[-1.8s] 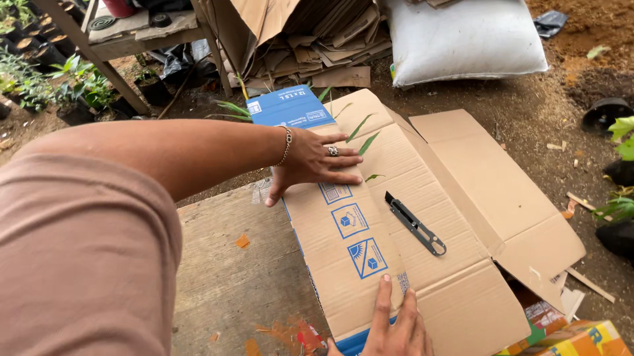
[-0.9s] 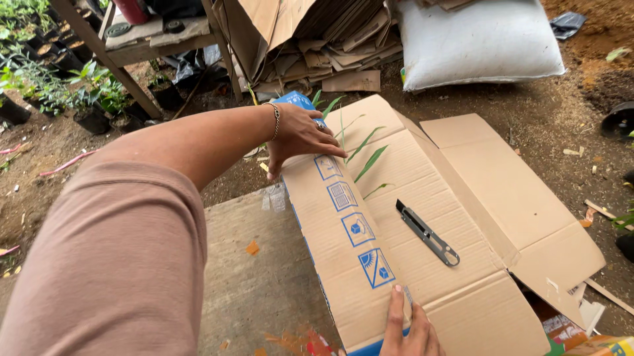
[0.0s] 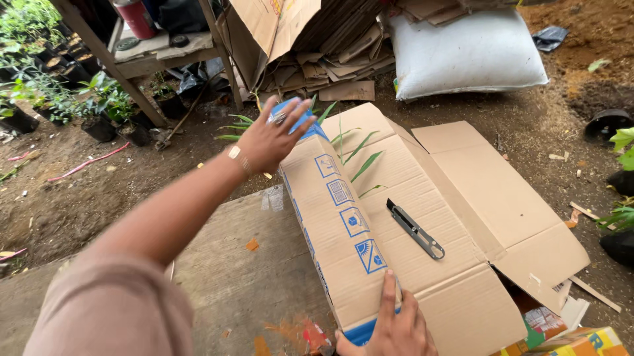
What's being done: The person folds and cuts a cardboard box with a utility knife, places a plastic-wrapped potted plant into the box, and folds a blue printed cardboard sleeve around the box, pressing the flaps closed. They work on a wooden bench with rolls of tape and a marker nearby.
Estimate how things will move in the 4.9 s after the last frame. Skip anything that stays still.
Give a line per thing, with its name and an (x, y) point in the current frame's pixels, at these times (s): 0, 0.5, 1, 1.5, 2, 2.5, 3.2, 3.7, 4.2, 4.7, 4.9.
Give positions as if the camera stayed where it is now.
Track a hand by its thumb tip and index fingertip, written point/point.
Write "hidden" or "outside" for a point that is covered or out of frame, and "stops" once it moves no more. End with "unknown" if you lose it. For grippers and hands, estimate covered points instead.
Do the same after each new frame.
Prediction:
brown cardboard box with blue print: (371, 218) (372, 221) (368, 227) (345, 222) (296, 243) (287, 245) (292, 249) (292, 247) (289, 240) (278, 238) (274, 239)
utility knife: (416, 229) (416, 229) (416, 229) (416, 229) (416, 229) (416, 229) (327, 237) (408, 199) (408, 209) stops
potted plant with long green leaves: (322, 114) (320, 127) (316, 132) (301, 133) (254, 149) (251, 148) (261, 143) (261, 143) (261, 143) (250, 135) (249, 135)
left hand: (276, 161)/(312, 113) (346, 311)/(328, 282) (349, 305)/(324, 276) (322, 303)/(298, 273) (258, 324)/(242, 289) (288, 297)/(250, 262) (299, 319)/(268, 261) (295, 322)/(262, 264) stops
right hand: (342, 337)/(393, 263) (354, 311)/(395, 260) (397, 302)/(391, 256) (364, 298)/(360, 256) (300, 319)/(304, 274) (293, 319)/(296, 274) (335, 257)/(334, 234) (397, 216)/(401, 203) (277, 218)/(278, 213) (270, 187)/(243, 195) (265, 184)/(236, 192)

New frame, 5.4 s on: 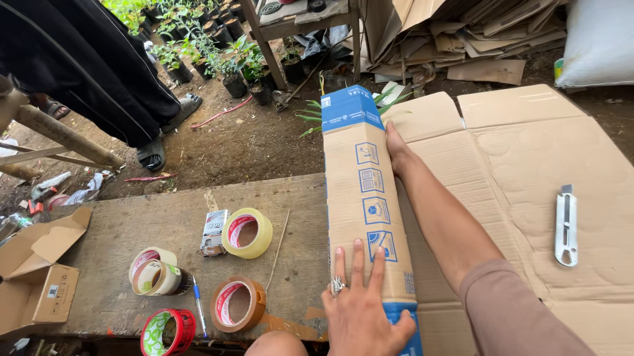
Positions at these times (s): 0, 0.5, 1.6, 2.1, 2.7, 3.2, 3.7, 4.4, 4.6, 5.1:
brown cardboard box with blue print: (391, 220) (398, 227) (398, 225) (403, 225) (422, 218) (429, 223) (424, 225) (407, 223) (409, 225) (419, 227)
potted plant with long green leaves: (381, 101) (388, 104) (396, 141) (386, 117) (320, 98) (323, 94) (322, 103) (318, 112) (319, 111) (324, 102)
left hand: (401, 318)/(374, 249) (407, 316)/(381, 247) (334, 274)/(341, 246) (334, 277)/(344, 253) (373, 264)/(359, 249) (380, 266)/(352, 246) (387, 257)/(352, 252) (359, 264)/(363, 259) (364, 268)/(362, 259) (358, 250)/(344, 252)
right hand: (382, 117)/(354, 131) (408, 129)/(415, 123) (397, 285)/(409, 239) (397, 284)/(408, 243) (438, 276)/(427, 242) (396, 297)/(441, 240) (372, 304)/(423, 245) (388, 255)/(410, 234) (400, 260)/(418, 242) (411, 271)/(428, 254)

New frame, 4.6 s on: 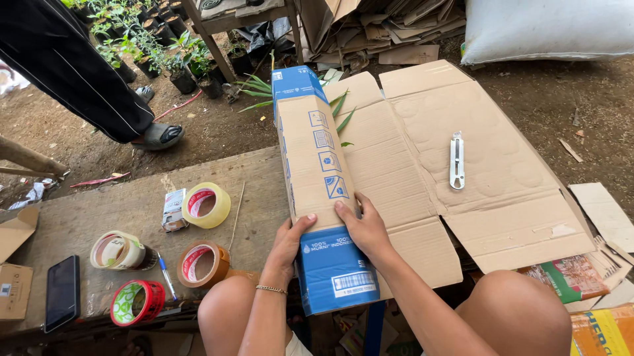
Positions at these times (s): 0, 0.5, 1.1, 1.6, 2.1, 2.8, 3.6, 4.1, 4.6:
brown cardboard box with blue print: (345, 178) (353, 180) (356, 186) (351, 188) (349, 196) (353, 198) (355, 172) (367, 171) (366, 163)
potted plant with long green leaves: (261, 90) (267, 82) (271, 78) (271, 73) (271, 74) (268, 77) (276, 59) (283, 45) (289, 44)
left hand: (311, 217)/(311, 216) (304, 203)/(296, 213) (365, 182)/(351, 182) (337, 140)/(331, 133) (327, 126)/(336, 84) (319, 95)/(316, 91) (257, 110)/(252, 102) (335, 215)/(335, 212) (343, 208)/(337, 199)
right hand: (337, 203)/(355, 194) (346, 211)/(364, 203) (349, 215)/(352, 203) (347, 230)/(357, 216) (347, 237)/(356, 223) (344, 248)/(336, 233) (350, 256)/(369, 209) (381, 232)/(376, 198) (378, 223)/(375, 195)

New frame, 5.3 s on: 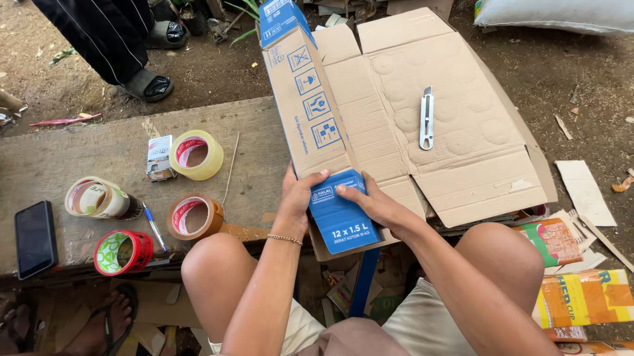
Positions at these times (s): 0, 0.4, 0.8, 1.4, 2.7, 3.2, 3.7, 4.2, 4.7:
brown cardboard box with blue print: (342, 124) (346, 123) (343, 124) (346, 106) (357, 112) (353, 115) (360, 120) stops
potted plant with long green leaves: (250, 14) (253, 9) outside outside outside outside outside (283, 7) (278, 4)
left hand: (325, 173)/(310, 152) (331, 170)/(310, 149) (327, 171)/(306, 145) (315, 131)/(296, 119) (344, 151)/(298, 134) (332, 147)/(303, 127) (336, 145)/(309, 122) (337, 145)/(310, 119) (296, 159)/(303, 141)
right hand: (341, 191)/(365, 175) (351, 182)/(348, 179) (333, 157)/(355, 145) (329, 98)/(337, 116) (346, 100)/(345, 114) (337, 116)/(335, 117) (367, 145)/(354, 130) (360, 165)/(357, 136) (362, 163)/(357, 133)

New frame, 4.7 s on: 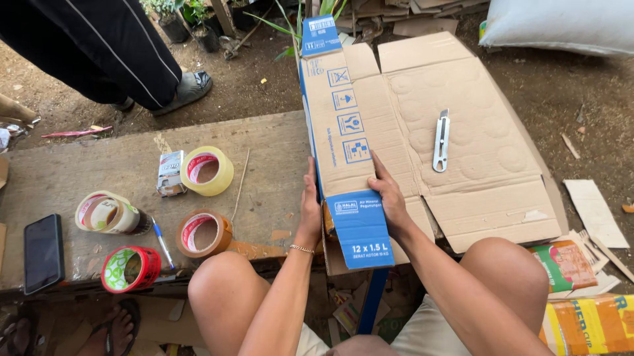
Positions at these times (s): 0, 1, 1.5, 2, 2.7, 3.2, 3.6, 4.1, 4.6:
brown cardboard box with blue print: (369, 140) (369, 139) (369, 143) (364, 141) (358, 130) (357, 132) (362, 127) (359, 131) (366, 141)
potted plant with long green leaves: (290, 26) (305, 8) (320, 3) (292, 19) stops
left hand: (306, 177)/(313, 158) (331, 172)/(321, 154) (374, 152)/(354, 122) (371, 151)/(353, 122) (364, 144)/(345, 134) (367, 151)/(345, 140) (368, 167)/(350, 130) (367, 167)/(351, 136) (384, 175)/(356, 142)
right hand: (372, 181)/(367, 151) (367, 185)/(367, 147) (370, 183)/(369, 152) (374, 192)/(376, 178) (342, 247)/(343, 214) (353, 237)/(348, 216) (338, 164)/(335, 161) (319, 191)/(323, 187) (328, 203)/(326, 203)

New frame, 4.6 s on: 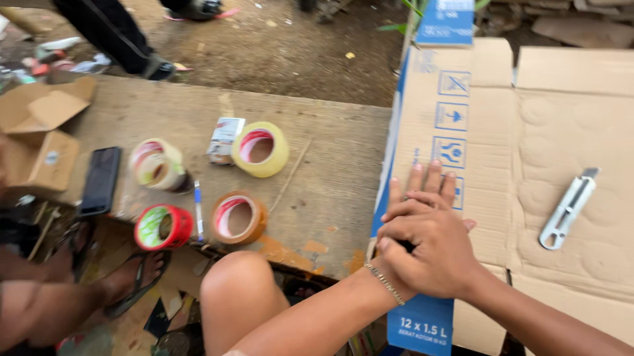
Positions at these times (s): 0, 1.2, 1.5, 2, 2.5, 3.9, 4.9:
brown cardboard box with blue print: (466, 178) (471, 175) (468, 176) (467, 183) (468, 177) (447, 192) (441, 197)
potted plant with long green leaves: (408, 12) (408, 10) (409, 6) (410, 22) (422, 4) (401, 19) (392, 24)
left hand: (470, 225)/(449, 173) (365, 210)/(380, 185) (360, 216)/(381, 186) (371, 239)/(379, 195) (398, 223)/(384, 186) (395, 253)/(384, 205) (384, 249)/(377, 194)
right hand: (387, 243)/(384, 240) (441, 262)/(459, 215) (454, 251)/(461, 212) (426, 267)/(464, 220) (428, 262)/(458, 213) (425, 210)/(422, 223) (418, 271)/(430, 231)

